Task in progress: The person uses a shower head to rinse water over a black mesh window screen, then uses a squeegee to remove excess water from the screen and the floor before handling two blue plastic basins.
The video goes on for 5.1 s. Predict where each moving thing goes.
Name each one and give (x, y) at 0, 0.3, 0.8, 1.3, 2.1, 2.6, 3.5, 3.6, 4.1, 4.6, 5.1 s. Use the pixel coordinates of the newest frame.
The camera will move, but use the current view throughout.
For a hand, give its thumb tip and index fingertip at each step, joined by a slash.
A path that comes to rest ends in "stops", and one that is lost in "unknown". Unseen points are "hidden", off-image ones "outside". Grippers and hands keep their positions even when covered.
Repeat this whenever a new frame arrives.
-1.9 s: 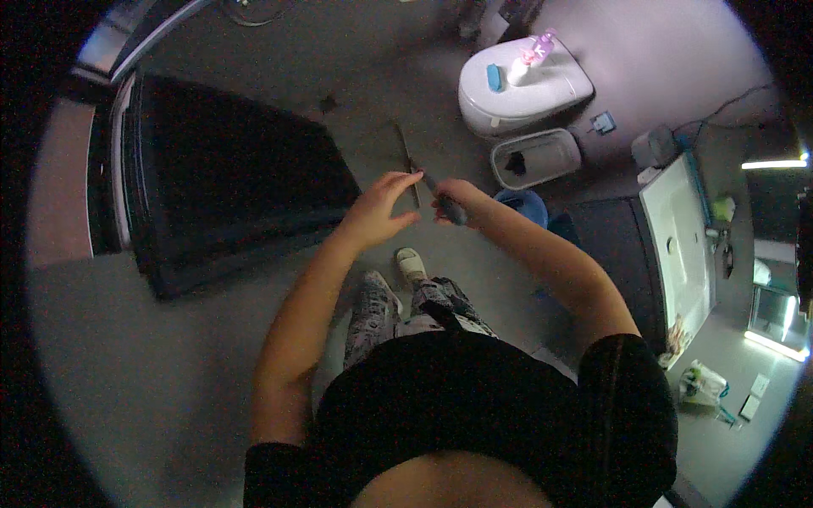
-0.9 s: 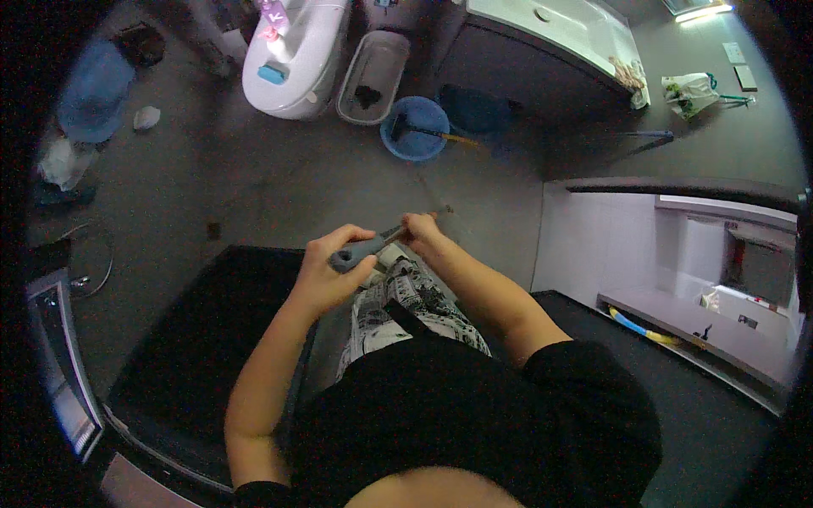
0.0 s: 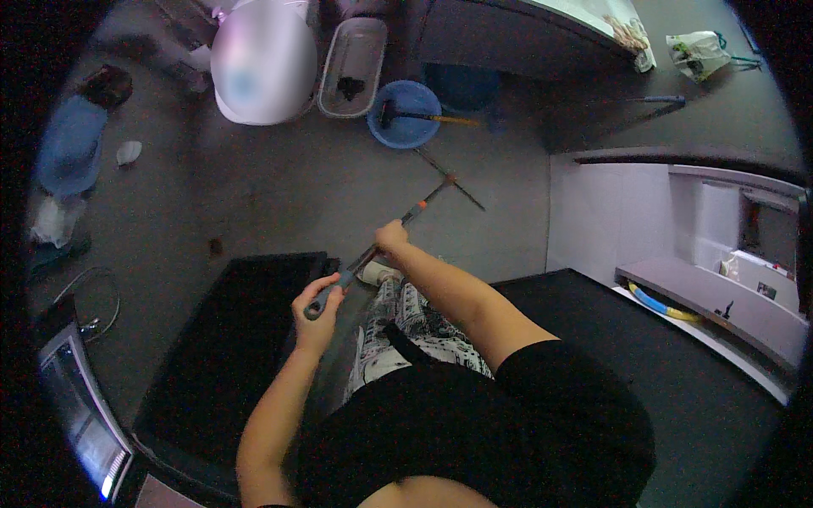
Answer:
long-handled floor squeegee: (404, 220) (350, 229) (244, 232) (206, 247) (221, 204) (213, 209) (187, 214) (185, 222) (202, 221) (199, 211) (167, 231)
black mesh window screen: (222, 362) (222, 362) (222, 362) (222, 362) (222, 362) (222, 362) (216, 388) (226, 395) (225, 390) (223, 377) (211, 382)
stack of black mesh window screens: (303, 383) (303, 383) (303, 383) (303, 383) (303, 383) (303, 383) (248, 403) (260, 410) (289, 414) (282, 404) (274, 405)
left hand: (339, 290)/(338, 281) (282, 293)/(283, 280) (186, 316)/(183, 299) (159, 333)/(155, 319) (196, 384)/(163, 396) (210, 458)/(218, 491) (227, 468)/(230, 499) (251, 483)/outside (236, 477)/(233, 507) (245, 476)/(236, 506) (243, 478)/outside
right hand: (377, 238)/(389, 226) (334, 227)/(345, 226) (238, 233)/(254, 229) (200, 259)/(217, 243) (229, 211)/(237, 211) (232, 199)/(235, 196) (195, 204)/(197, 201) (195, 210)/(196, 207) (211, 207)/(212, 205) (176, 207)/(187, 217) (120, 180)/(132, 199)

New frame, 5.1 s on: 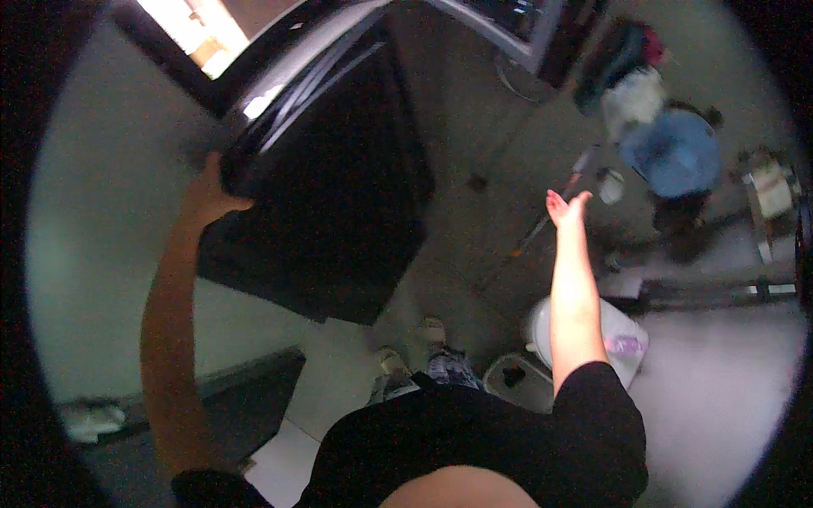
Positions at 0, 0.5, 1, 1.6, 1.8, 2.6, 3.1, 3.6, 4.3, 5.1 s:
black mesh window screen: (343, 197) (332, 212) (315, 268) (308, 274) (310, 278) (326, 253) (323, 271) (341, 281) (310, 306) (243, 316)
stack of black mesh window screens: (299, 203) (303, 192) (303, 211) (294, 224) (297, 206) (309, 193) (298, 197) (276, 224) (241, 292) (186, 311)
black mesh window screen: hidden (260, 280) (243, 217) (230, 257) (202, 245) (202, 245) (202, 245) (202, 245) (202, 245) hidden
left hand: (239, 205)/(214, 152) (253, 203)/(221, 158) (195, 242)/(186, 224) (187, 264)/(173, 248) (249, 220)/(230, 198) (272, 203)/(266, 178) (275, 201)/(259, 175) (215, 278)/(200, 252) (178, 354)/(159, 335) (191, 338)/(171, 318)
right hand: (578, 189)/(553, 188) (310, 150)/(279, 109) (323, 150)/(288, 121) (318, 156)/(278, 128) (319, 161)/(279, 131) (322, 195)/(297, 179) (326, 200)/(298, 182) (342, 208)/(320, 198) (294, 254)/(273, 241) (211, 269)/(188, 260)

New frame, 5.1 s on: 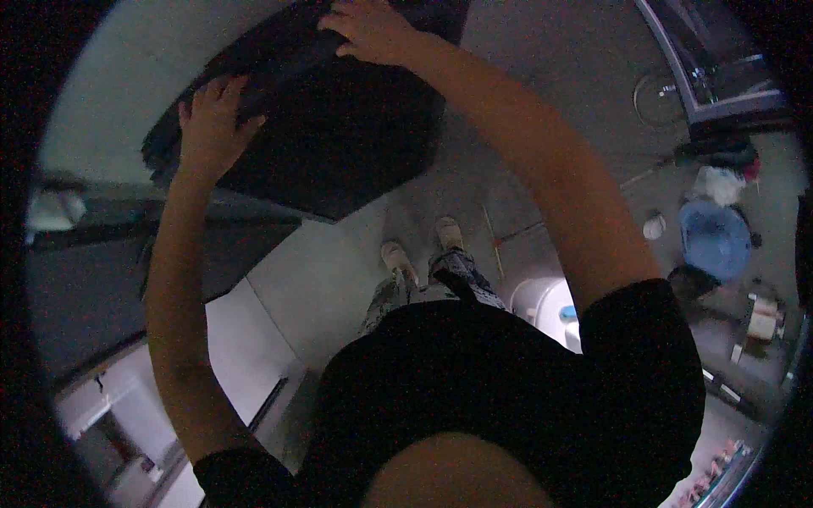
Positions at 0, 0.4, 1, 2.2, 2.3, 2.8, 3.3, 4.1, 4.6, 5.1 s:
yellow-handled black brush: hidden hidden hidden (477, 306) (477, 306) (477, 306) (472, 294) (469, 255) (486, 286) (486, 286)
black mesh window screen: (330, 127) (413, 52) stops
left hand: (253, 115)/(244, 75) (348, 88)/(342, 52) (499, 158)/(508, 141) (492, 304)/(495, 300) (480, 303)/(483, 299) (448, 281)/(447, 278) (471, 296)/(470, 291) (469, 258)/(468, 252) (479, 281)/(479, 279) (479, 279)/(478, 278)
right hand: (341, 50)/(324, 22) (532, 140)/(539, 119) (578, 255)/(573, 249) (458, 325)/(454, 323) (446, 330)/(443, 328) (445, 322)/(443, 322) (452, 346)/(449, 346) (457, 353)/(456, 352) (445, 355)/(441, 352) (465, 338)/(466, 330)

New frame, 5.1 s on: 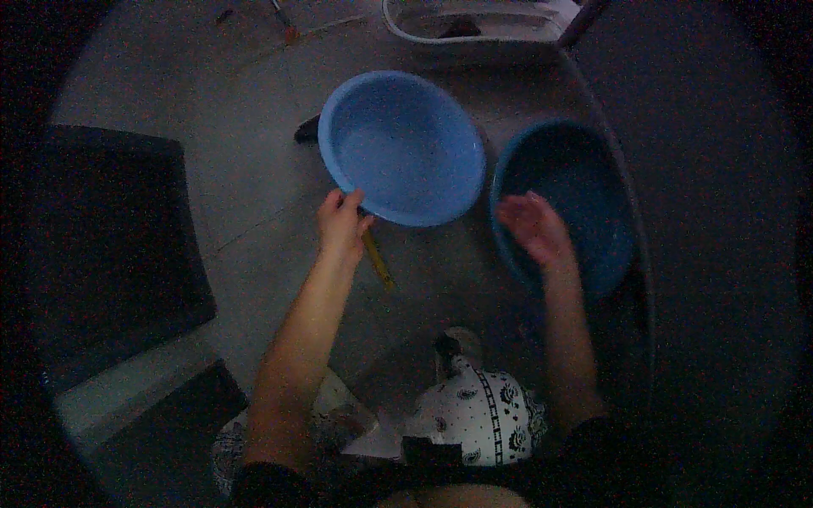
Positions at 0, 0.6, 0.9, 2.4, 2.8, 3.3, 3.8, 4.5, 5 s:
light blue plastic basin: (401, 149) (325, 186) (271, 317) (339, 433) (364, 455) (294, 421) (286, 465) outside outside
left hand: (359, 188)/(358, 191) (265, 253)/(271, 241) (250, 380)/(264, 367) (288, 458)/(319, 442) (325, 495)/(322, 470) (304, 450)/(296, 439) (294, 478)/(287, 469) outside outside
right hand: (535, 199)/(515, 196) (427, 244)/(412, 191) (384, 302)/(359, 308) (428, 418)/(402, 430) (505, 423)/(473, 443) (581, 218)/(575, 212) (399, 400)/(402, 376) (368, 484)/(373, 474) outside

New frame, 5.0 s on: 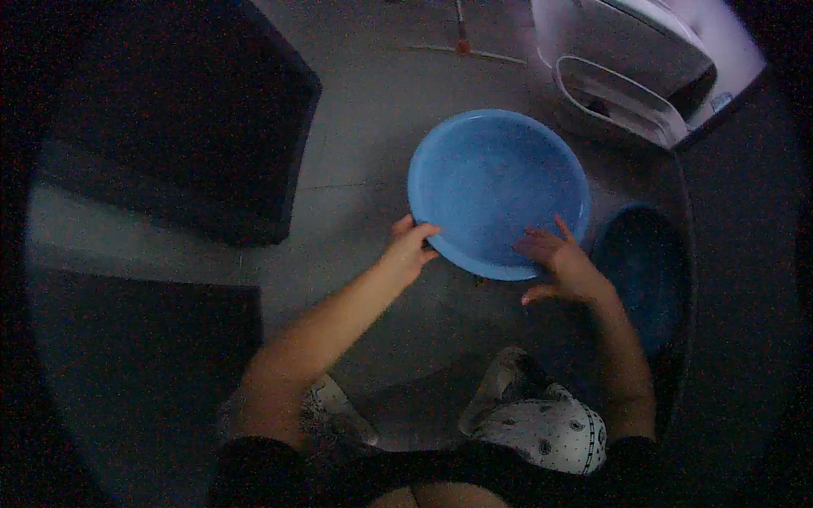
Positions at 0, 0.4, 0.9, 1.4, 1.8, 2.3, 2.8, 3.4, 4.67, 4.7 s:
light blue plastic basin: (498, 193) (241, 199) (103, 160) outside outside outside (626, 3) (645, 11) (650, 28) (654, 29)
left hand: (439, 223)/(436, 211) (223, 229)/(234, 233) (90, 197)/(98, 198) (258, 7)/(271, 20) (421, 7)/(418, 26) outside (573, 11)/(562, 25) (606, 35)/(598, 43) (545, 11)/(547, 26) (546, 11)/(548, 25)
right hand: (534, 264)/(525, 243) (308, 248)/(300, 241) (127, 177)/(131, 172) outside (559, 0)/(549, 0) outside (644, 21)/(634, 19) (655, 39)/(651, 35) (625, 45)/(628, 33) (625, 44)/(628, 31)

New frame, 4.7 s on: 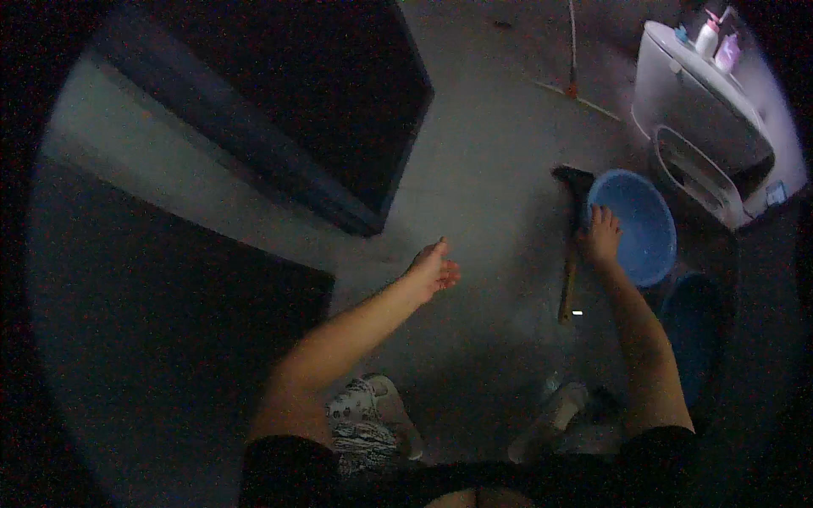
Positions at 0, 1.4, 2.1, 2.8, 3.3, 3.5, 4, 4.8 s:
light blue plastic basin: (631, 227) (627, 266) stops
black mesh window screen: (299, 83) (402, 56) (358, 74) (358, 74) (333, 74) (350, 76) (366, 100) (442, 180)
left hand: (441, 237)/(445, 249) (432, 227)/(406, 230) (363, 166)/(318, 154) (321, 211)/(288, 206) (348, 219)/(323, 211) (339, 205)/(319, 191) (349, 204)/(310, 168) (433, 248)/(409, 242)
right hand: (580, 233)/(594, 209) (348, 202)/(374, 118) (378, 178)/(383, 166) (352, 217)/(351, 183) (358, 235)/(366, 192) (345, 225)/(361, 178) (349, 218)/(370, 173) (400, 144)/(451, 101)

